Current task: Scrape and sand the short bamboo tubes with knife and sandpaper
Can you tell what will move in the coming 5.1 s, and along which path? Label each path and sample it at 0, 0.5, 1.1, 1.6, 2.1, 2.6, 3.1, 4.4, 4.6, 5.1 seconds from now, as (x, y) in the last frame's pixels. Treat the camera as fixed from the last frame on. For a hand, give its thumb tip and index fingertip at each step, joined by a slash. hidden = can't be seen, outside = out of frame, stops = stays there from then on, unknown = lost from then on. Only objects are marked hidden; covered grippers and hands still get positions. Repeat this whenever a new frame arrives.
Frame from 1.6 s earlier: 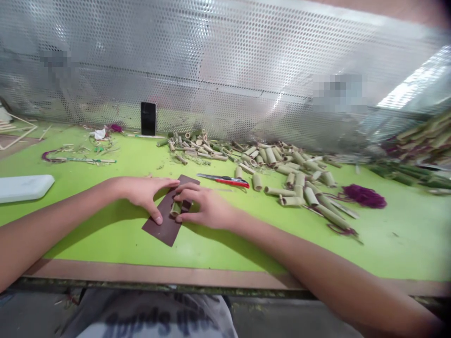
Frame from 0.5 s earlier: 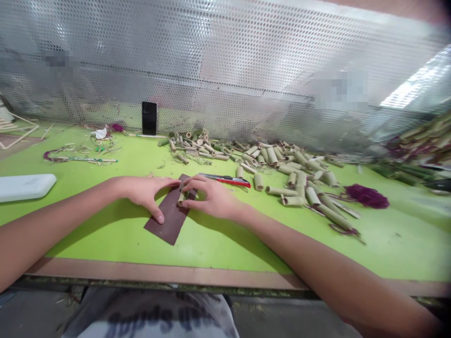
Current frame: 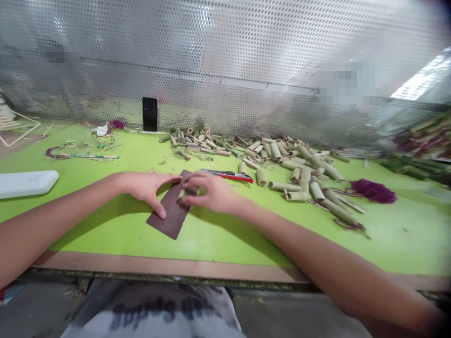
short bamboo tube: (183, 194) (177, 203) (178, 208) (179, 193) (181, 196) (176, 214) (174, 216) (187, 188) (183, 198) (178, 213)
right hand: (179, 208)/(180, 198) (174, 209)/(175, 198) (182, 219)/(178, 205) (176, 208)/(176, 196) (179, 210)/(177, 198) (177, 216)/(174, 202) (178, 217)/(175, 203) (184, 201)/(182, 192) (182, 208)/(177, 197) (181, 214)/(172, 203)

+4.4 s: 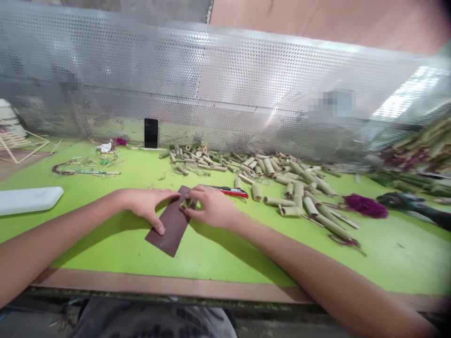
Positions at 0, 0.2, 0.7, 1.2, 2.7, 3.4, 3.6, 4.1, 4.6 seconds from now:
short bamboo tube: (185, 204) (182, 213) (176, 228) (173, 232) (175, 221) (174, 227) (181, 207) (182, 204) (179, 212)
right hand: (182, 217)/(180, 207) (181, 224)/(176, 212) (179, 230)/(171, 218) (176, 234)/(168, 220) (176, 232)/(172, 217) (177, 228)/(170, 216) (178, 221)/(173, 210) (179, 219)/(174, 208) (176, 226)/(171, 216)

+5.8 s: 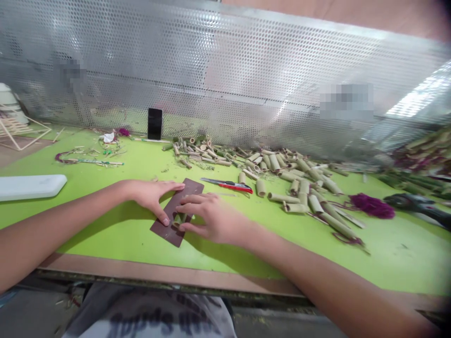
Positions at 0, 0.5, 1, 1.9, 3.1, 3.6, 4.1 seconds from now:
short bamboo tube: (178, 220) (176, 226) (179, 222) (178, 216) (185, 200) (184, 202) (180, 215)
right hand: (181, 229)/(174, 214) (180, 229)/(171, 214) (183, 221)/(175, 209) (182, 221)/(177, 210) (182, 211)/(176, 202) (185, 211)/(178, 197) (183, 218)/(174, 209)

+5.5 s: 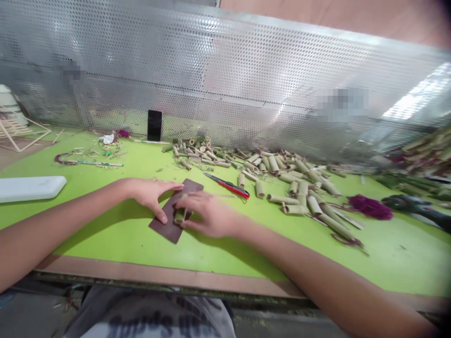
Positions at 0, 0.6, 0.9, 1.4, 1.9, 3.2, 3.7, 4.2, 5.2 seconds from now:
short bamboo tube: (180, 215) (178, 218) (190, 199) (181, 217) (178, 220) (184, 205) (189, 199) (176, 226) (187, 208)
left hand: (166, 223)/(183, 184) (159, 228)/(182, 186) (160, 230)/(182, 190) (171, 218)/(183, 197) (167, 225)/(182, 189) stops
right hand: (180, 224)/(174, 209) (180, 224)/(173, 213) (189, 204)/(186, 197) (182, 222)/(175, 206) (183, 220)/(174, 211) (181, 218)/(174, 208) (184, 209)/(178, 201) (176, 233)/(164, 224) (187, 212)/(184, 198)

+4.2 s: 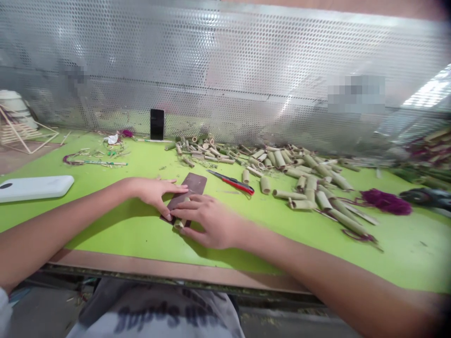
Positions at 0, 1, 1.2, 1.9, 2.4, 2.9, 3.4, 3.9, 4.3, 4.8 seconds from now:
short bamboo tube: (180, 223) (190, 205) (189, 205) (188, 204) (184, 215) (187, 203) (183, 218) (188, 204) (207, 187) (206, 184)
right hand: (180, 230)/(168, 221) (190, 209)/(188, 196) (188, 212)/(183, 202) (187, 214)/(180, 205) (186, 218)/(178, 209) (185, 214)/(179, 204) (183, 220)/(176, 211) (187, 213)/(193, 208) (205, 171)/(195, 182) (204, 173)/(202, 181)

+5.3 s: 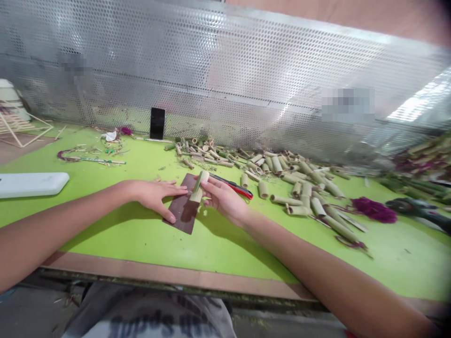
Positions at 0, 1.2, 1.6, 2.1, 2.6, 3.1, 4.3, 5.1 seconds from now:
short bamboo tube: (199, 187) (200, 192) (194, 207) (189, 202) (193, 206) (193, 207) (194, 198) (199, 195)
right hand: (198, 183)/(193, 183) (185, 211)/(189, 210) (184, 216)/(188, 215) (181, 212)/(184, 208) (182, 219)/(180, 212) (185, 218)/(185, 213) (184, 210)/(185, 204) (188, 199)/(189, 202)

